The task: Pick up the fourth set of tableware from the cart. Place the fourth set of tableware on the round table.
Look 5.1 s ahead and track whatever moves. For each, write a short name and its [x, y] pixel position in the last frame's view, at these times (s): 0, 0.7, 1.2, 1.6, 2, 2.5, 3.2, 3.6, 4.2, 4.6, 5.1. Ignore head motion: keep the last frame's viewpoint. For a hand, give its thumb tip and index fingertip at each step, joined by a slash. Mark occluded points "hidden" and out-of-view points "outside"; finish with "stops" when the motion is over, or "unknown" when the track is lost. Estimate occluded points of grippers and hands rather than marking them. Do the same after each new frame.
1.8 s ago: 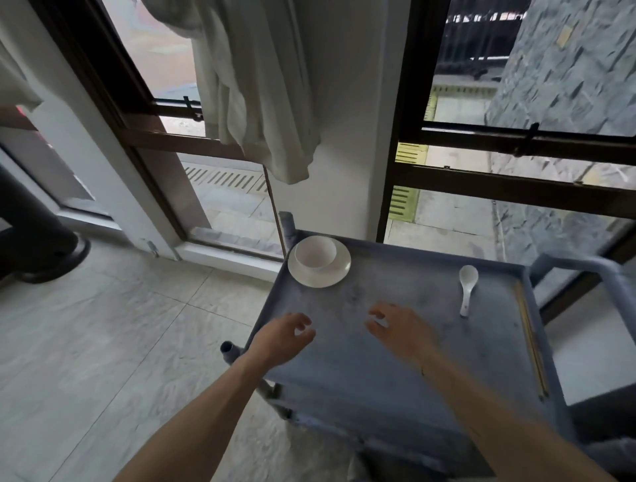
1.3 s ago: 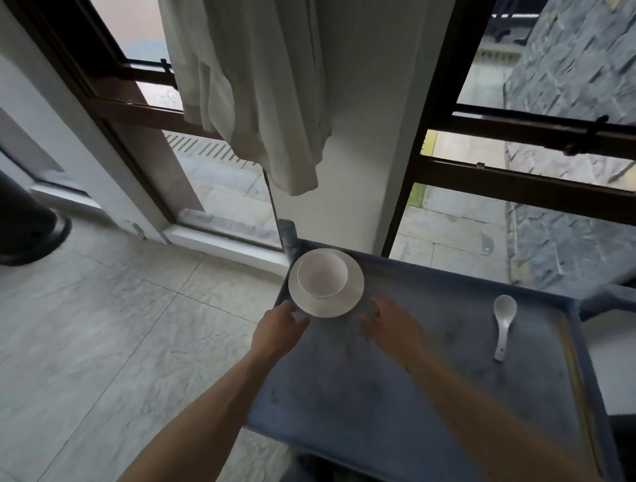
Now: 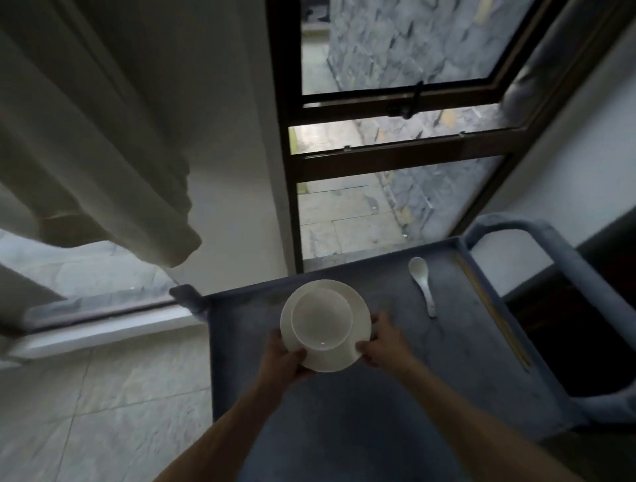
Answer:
white plate: [326, 333] [391, 332] [388, 329] [399, 318] [398, 321] [412, 320] [478, 374] outside outside hidden hidden
white bowl: [322, 319] [386, 320] [381, 320] [394, 310] [393, 313] [407, 311] [483, 358] outside outside hidden hidden
white soup spoon: [422, 283] [422, 283] [424, 278] [470, 301] [459, 305] [474, 287] [573, 380] outside hidden hidden hidden
pair of wooden chopsticks: [494, 313] [494, 313] [494, 313] [494, 313] [470, 298] [476, 294] [563, 388] outside outside hidden hidden
left hand: [310, 352]/[297, 331] [367, 349]/[356, 330] [369, 348]/[353, 329] [378, 338]/[367, 320] [377, 342]/[366, 322] [390, 339]/[377, 319] [438, 372]/[441, 349] [556, 468]/[565, 446] outside unknown
right hand: [362, 349]/[369, 325] [431, 288]/[444, 283] [438, 288]/[438, 290] [490, 310]/[491, 307] [478, 310]/[477, 308] [480, 300]/[481, 304] [542, 385]/[542, 394] outside outside unknown

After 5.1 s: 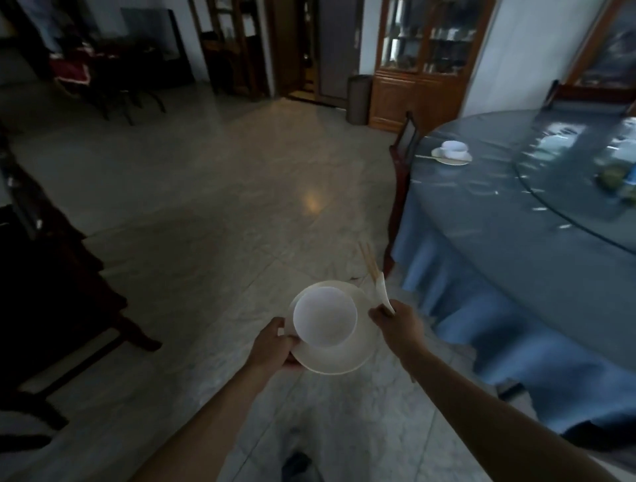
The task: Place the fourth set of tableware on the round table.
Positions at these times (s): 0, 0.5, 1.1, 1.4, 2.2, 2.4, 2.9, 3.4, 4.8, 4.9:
white plate: [333, 331] [319, 251] [340, 184] [349, 159] [348, 119] [354, 112] [378, 97] [402, 87] [475, 69] [481, 68]
white bowl: [325, 316] [318, 242] [338, 180] [346, 155] [348, 118] [354, 111] [378, 97] [402, 86] [478, 68] [483, 67]
white soup spoon: [384, 293] [365, 230] [375, 171] [380, 147] [373, 112] [378, 107] [401, 94] [424, 83] [497, 67] [503, 66]
pair of wooden chopsticks: [385, 300] [362, 231] [373, 168] [378, 142] [371, 108] [376, 103] [399, 89] [422, 79] [494, 65] [500, 63]
left hand: [296, 342]/[295, 327] [291, 252]/[294, 243] [318, 186]/[320, 181] [328, 163]/[329, 160] [334, 122]/[335, 121] [341, 114]/[341, 113] [366, 97]/[367, 96] [391, 87]/[393, 87] [468, 68]/[470, 67] [473, 67]/[476, 66]
right hand: [373, 308]/[372, 313] [355, 240]/[354, 240] [366, 178]/[366, 180] [372, 155]/[372, 157] [367, 118]/[366, 119] [372, 112]/[372, 114] [396, 96]/[396, 99] [418, 87]/[417, 90] [490, 71]/[488, 72] [497, 69]/[495, 71]

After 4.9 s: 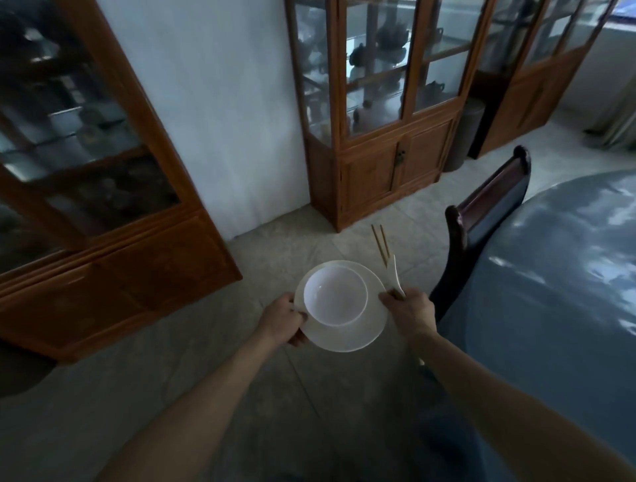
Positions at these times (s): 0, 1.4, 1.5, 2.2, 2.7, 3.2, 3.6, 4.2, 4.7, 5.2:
white plate: [341, 310] [484, 168] [507, 168] [576, 226] [581, 250] stops
white bowl: [336, 295] [490, 158] [514, 158] [586, 220] [590, 248] [594, 252] [611, 224] [608, 229] [602, 245] [599, 245]
white soup spoon: [395, 275] [543, 177] [567, 181] [616, 266] [589, 287] [584, 285] [591, 262] [596, 235] [586, 247] [588, 245]
pair of wooden chopsticks: [395, 283] [538, 170] [562, 173] [613, 256] [590, 278] [585, 277] [592, 257] [594, 238] [593, 252] [560, 261]
left hand: [305, 306]/[304, 296] [460, 154]/[468, 156] [478, 153]/[487, 156] [563, 204]/[572, 211] [588, 233]/[592, 238] [595, 240]/[600, 240] [587, 220]/[596, 217] [581, 224]/[583, 219] [590, 237]/[590, 243] [566, 220]/[560, 222]
right hand: [384, 289]/[385, 297] [524, 174]/[520, 181] [544, 177]/[538, 184] [601, 250]/[590, 254] [583, 269]/[571, 266] [581, 270]/[565, 269] [582, 252]/[577, 252] [585, 229]/[574, 231] [590, 243]/[581, 245] [565, 260]/[559, 254]

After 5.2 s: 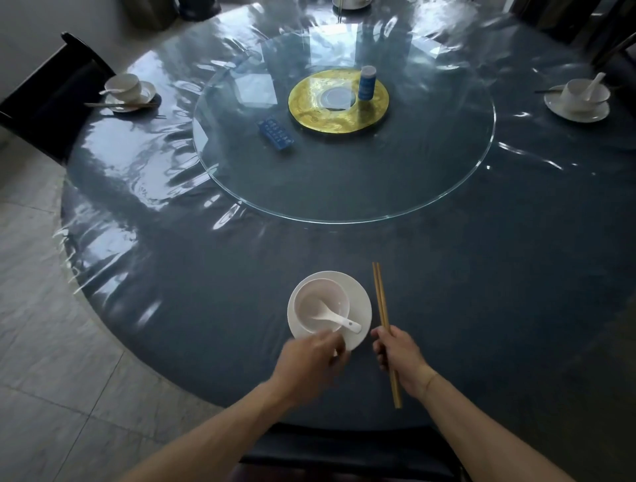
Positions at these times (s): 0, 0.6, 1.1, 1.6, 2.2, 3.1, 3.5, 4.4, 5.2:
white plate: [330, 313] [330, 313] [330, 313] [330, 313] [330, 313] [330, 314] [334, 327] [335, 347] [336, 349]
white bowl: [322, 305] [322, 305] [322, 305] [322, 305] [322, 305] [323, 306] [327, 320] [327, 340] [328, 342]
white soup spoon: [330, 315] [330, 315] [330, 315] [330, 315] [330, 315] [329, 314] [333, 328] [335, 349] [335, 352]
pair of wooden chopsticks: [387, 334] [358, 337] [351, 322] [349, 319] [349, 317] [347, 318] [352, 332] [353, 355] [353, 358]
left hand: [346, 355]/[335, 359] [365, 391]/[367, 396] [359, 372]/[357, 383] [354, 370]/[356, 378] [352, 368]/[354, 377] [295, 314]/[294, 299] [298, 326]/[299, 310] [297, 343]/[300, 325] [297, 342]/[298, 328]
right hand: [379, 330]/[369, 339] [356, 343]/[349, 356] [358, 366]/[353, 364] [353, 363]/[352, 365] [353, 360]/[352, 362] [369, 308]/[365, 292] [374, 321]/[372, 305] [375, 343]/[376, 325] [376, 342]/[377, 328]

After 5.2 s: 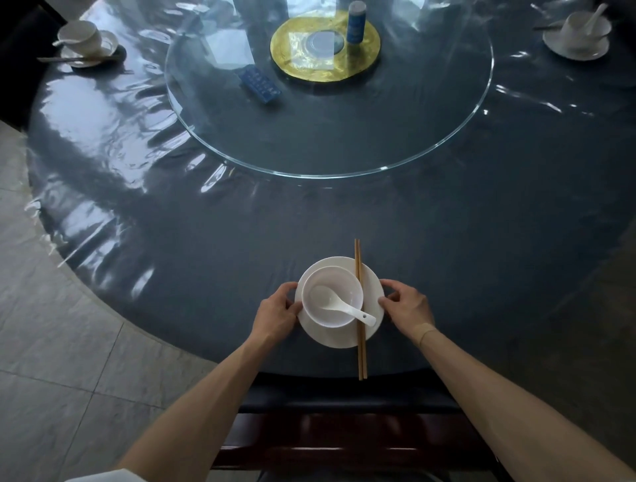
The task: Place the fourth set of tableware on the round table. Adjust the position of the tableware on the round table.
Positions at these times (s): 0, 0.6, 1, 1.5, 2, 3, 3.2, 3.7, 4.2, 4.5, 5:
white soup spoon: [340, 305] [355, 316] stops
pair of wooden chopsticks: [360, 308] [377, 287] stops
left hand: [300, 300]/[300, 286] [427, 269]/[425, 262] [628, 354]/[610, 341] outside outside outside outside outside outside outside outside
right hand: [379, 294]/[379, 281] [508, 308]/[502, 303] outside outside outside outside outside outside outside outside outside

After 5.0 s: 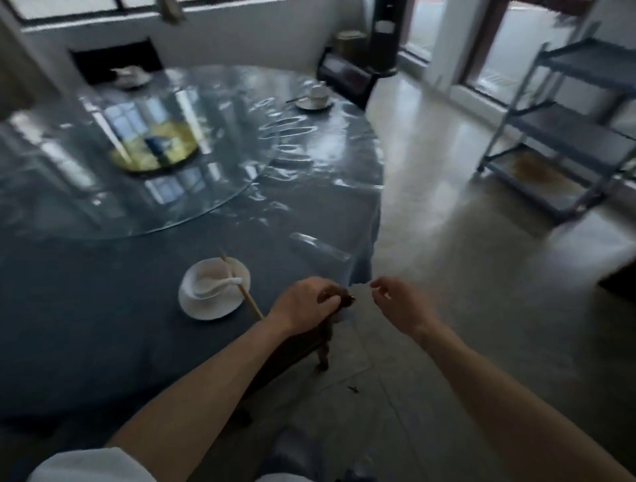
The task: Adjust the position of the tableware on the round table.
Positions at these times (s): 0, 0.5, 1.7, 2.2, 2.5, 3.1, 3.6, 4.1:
white plate: [215, 289] [215, 289] [219, 293] [219, 293] [224, 293] stops
white bowl: [208, 280] [208, 280] [213, 285] [213, 285] [219, 286] stops
white soup spoon: [214, 285] [214, 285] [221, 290] [221, 290] [225, 291] stops
pair of wooden chopsticks: [241, 289] [241, 289] [249, 290] [249, 291] [254, 292] stops
left hand: [332, 296]/[333, 290] [201, 279]/[202, 279] [186, 308]/[182, 293] [186, 309]/[183, 294] [190, 308]/[187, 293] [194, 313]/[190, 298] stops
right hand: [371, 287]/[366, 283] [264, 255]/[259, 253] [241, 266]/[235, 261] [243, 266]/[236, 262] [248, 269]/[242, 263] [248, 271]/[250, 265] [254, 271]/[249, 268] [253, 269]/[248, 265]

